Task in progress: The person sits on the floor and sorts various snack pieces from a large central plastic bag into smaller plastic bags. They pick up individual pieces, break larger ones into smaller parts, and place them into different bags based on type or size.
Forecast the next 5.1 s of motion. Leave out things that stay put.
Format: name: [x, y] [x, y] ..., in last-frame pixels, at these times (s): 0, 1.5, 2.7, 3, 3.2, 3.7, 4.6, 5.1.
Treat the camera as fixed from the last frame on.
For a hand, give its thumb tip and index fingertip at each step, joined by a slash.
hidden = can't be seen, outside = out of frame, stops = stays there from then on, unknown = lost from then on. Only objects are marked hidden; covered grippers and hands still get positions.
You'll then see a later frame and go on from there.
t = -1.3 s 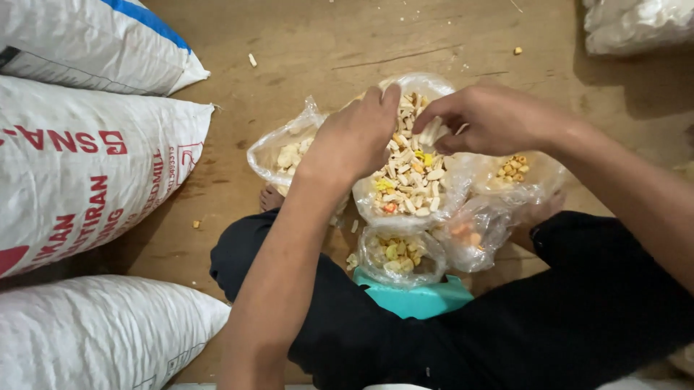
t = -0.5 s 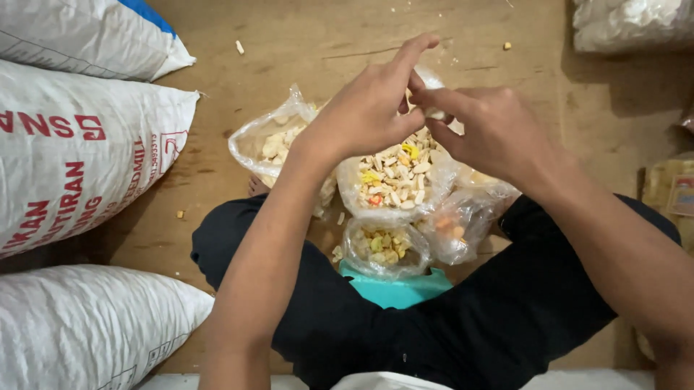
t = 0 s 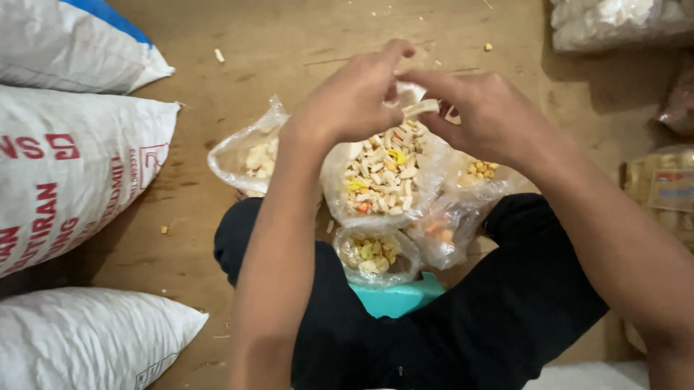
pale stick-shaped snack pieces: [421, 108] [413, 100] [414, 90] [410, 88] [410, 88] [412, 87] [382, 84] hidden
left hand: [407, 112]/[417, 55] [361, 89]/[383, 81] [373, 77]/[390, 75] [374, 70]/[391, 74] [377, 66]/[389, 73] [392, 72]/[398, 75] [373, 99]/[362, 83] [257, 155]/[248, 130]
right hand: [424, 119]/[400, 80] [423, 119]/[432, 97] [420, 99]/[427, 81] [423, 96]/[427, 79] [424, 96]/[428, 78] [425, 89]/[430, 72] [438, 75]/[427, 49] [436, 144]/[438, 113]

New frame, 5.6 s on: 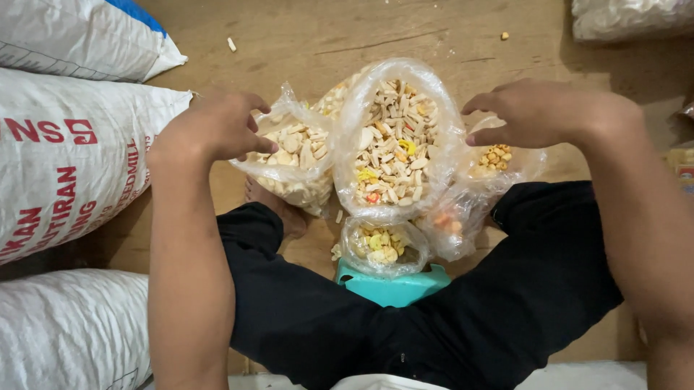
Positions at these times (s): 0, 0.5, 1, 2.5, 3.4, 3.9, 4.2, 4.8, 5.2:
left hand: [272, 150]/[265, 114] [326, 158]/[310, 133] [351, 141]/[345, 122] [338, 141]/[328, 123] [351, 146]/[337, 121] [352, 147]/[334, 117] [352, 150]/[336, 119] [392, 135]/[419, 113] [416, 126]/[438, 101]
right hand: [469, 142]/[467, 112] [424, 125]/[411, 118] [370, 184]/[363, 163] [384, 146]/[370, 145] [374, 191]/[373, 188] [370, 205]/[370, 197] [375, 200]/[371, 192] [419, 139]/[418, 123] [430, 127]/[427, 107]

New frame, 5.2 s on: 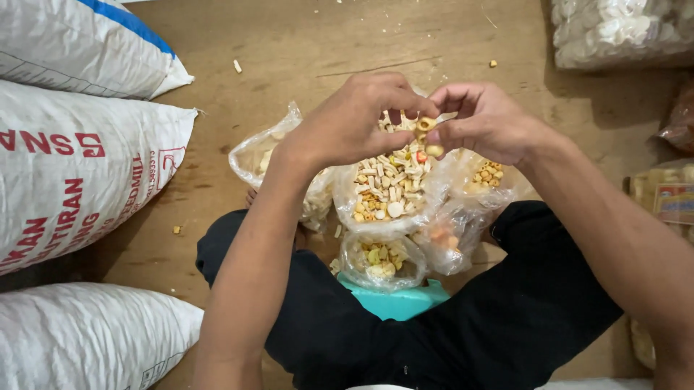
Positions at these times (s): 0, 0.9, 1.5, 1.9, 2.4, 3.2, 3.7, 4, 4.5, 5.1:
long yellow tube snack: hidden [440, 106] [443, 89] [442, 90] [445, 87] [445, 94] [421, 24] [420, 24] [413, 40] [416, 37]
yellow ring snack piece: [425, 125] [410, 113] [417, 101] [419, 91] [423, 97] [420, 70] [418, 51] [424, 54] [420, 63] [423, 62]
short yellow tube snack: [435, 151] [444, 128] [440, 113] [435, 114] [438, 113] [433, 129] [449, 111] [442, 104] [455, 79] [450, 65]
left hand: [417, 138]/[437, 116] [401, 129]/[404, 116] [409, 114]/[411, 104] [425, 103]/[422, 88] [429, 106]/[429, 91] [433, 103]/[437, 83] [415, 46]/[421, 32] [414, 46]/[425, 40] [413, 53]/[421, 71] [418, 54]/[422, 53]
right hand: [429, 139]/[426, 122] [441, 115]/[433, 101] [443, 100]/[449, 77] [438, 103]/[447, 77] [442, 95]/[449, 75] [434, 118]/[435, 79] [454, 102]/[444, 68] [447, 93]/[441, 76] [461, 68]/[450, 64] [450, 76]/[458, 56]

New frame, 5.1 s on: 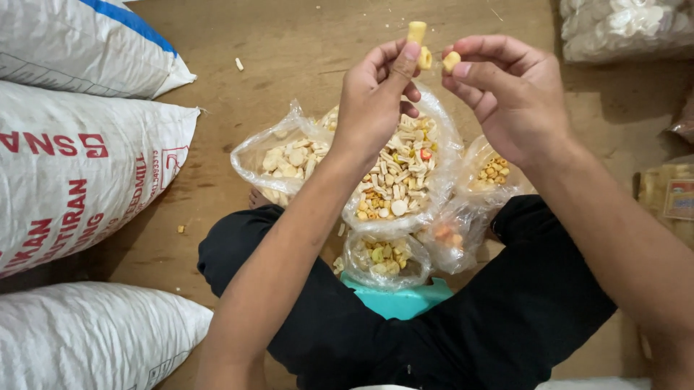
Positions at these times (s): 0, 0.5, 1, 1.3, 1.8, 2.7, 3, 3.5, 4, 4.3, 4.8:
long yellow tube snack: [416, 32] [420, 39] [420, 41] [421, 46] [429, 49] [411, 85] [387, 104] [438, 123] hidden hidden hidden
yellow ring snack piece: [424, 58] [426, 63] [423, 65] hidden hidden [383, 92] [362, 111] [386, 121] [427, 117] [467, 131] [520, 149]
short yellow tube snack: [451, 62] [440, 63] [426, 77] [425, 80] [427, 82] hidden hidden hidden hidden hidden hidden
left hand: [418, 50]/[423, 49] [418, 57]/[420, 47] [418, 60]/[420, 50] [421, 65]/[427, 55] [420, 67]/[424, 56] [409, 100]/[410, 83] [386, 118]/[385, 105] [406, 126]/[408, 108] [442, 122]/[428, 100] [483, 114]/[461, 92] [447, 103]/[427, 79]
right hand: [451, 73]/[459, 52] [439, 76]/[442, 51] [415, 93]/[430, 65] [415, 95]/[427, 36] [416, 94]/[434, 40] [398, 117]/[406, 70] [376, 129]/[381, 95] [442, 147]/[428, 120] [522, 152]/[512, 120] [464, 147]/[455, 102] [520, 163]/[512, 148]

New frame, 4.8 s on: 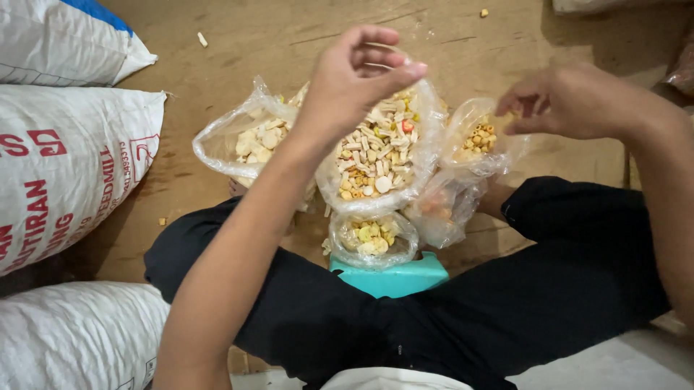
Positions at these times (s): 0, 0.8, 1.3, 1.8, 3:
left hand: [422, 72]/[400, 44] [395, 51]/[379, 31] [391, 67]/[381, 52] [371, 38]/[375, 34] [372, 31]/[380, 28]
right hand: [510, 133]/[501, 116] [393, 169]/[391, 175] [390, 177]/[382, 175] [344, 199]/[343, 190] [350, 174]/[347, 175]

